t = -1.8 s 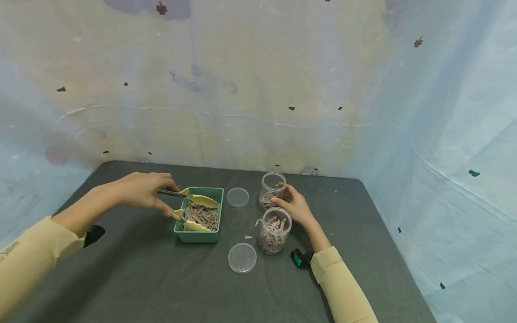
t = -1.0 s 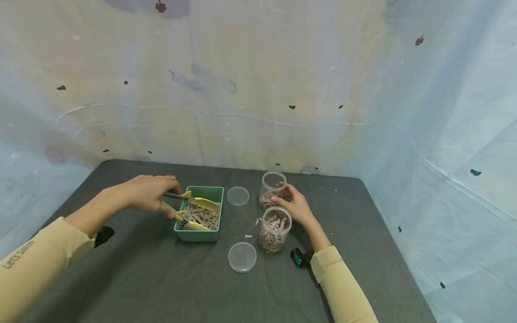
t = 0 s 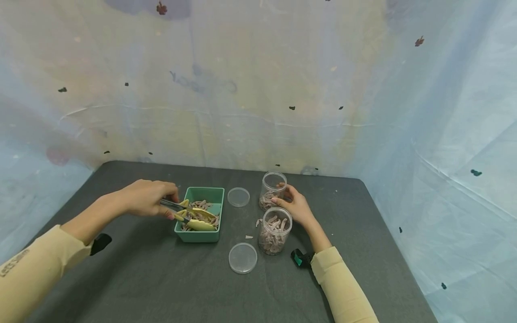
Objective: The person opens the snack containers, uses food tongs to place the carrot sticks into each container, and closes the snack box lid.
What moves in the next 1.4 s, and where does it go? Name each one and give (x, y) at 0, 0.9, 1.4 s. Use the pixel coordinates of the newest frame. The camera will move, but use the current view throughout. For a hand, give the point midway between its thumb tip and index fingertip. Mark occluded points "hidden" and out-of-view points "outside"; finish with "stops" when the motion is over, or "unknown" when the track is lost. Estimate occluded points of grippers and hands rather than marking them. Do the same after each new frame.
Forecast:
yellow-tipped metal food tongs: (183, 211) (181, 205) (177, 196)
bunch of pinkish-brown snack sticks: (203, 220) (204, 213) (203, 202)
left hand: (173, 214) (168, 208) (164, 199)

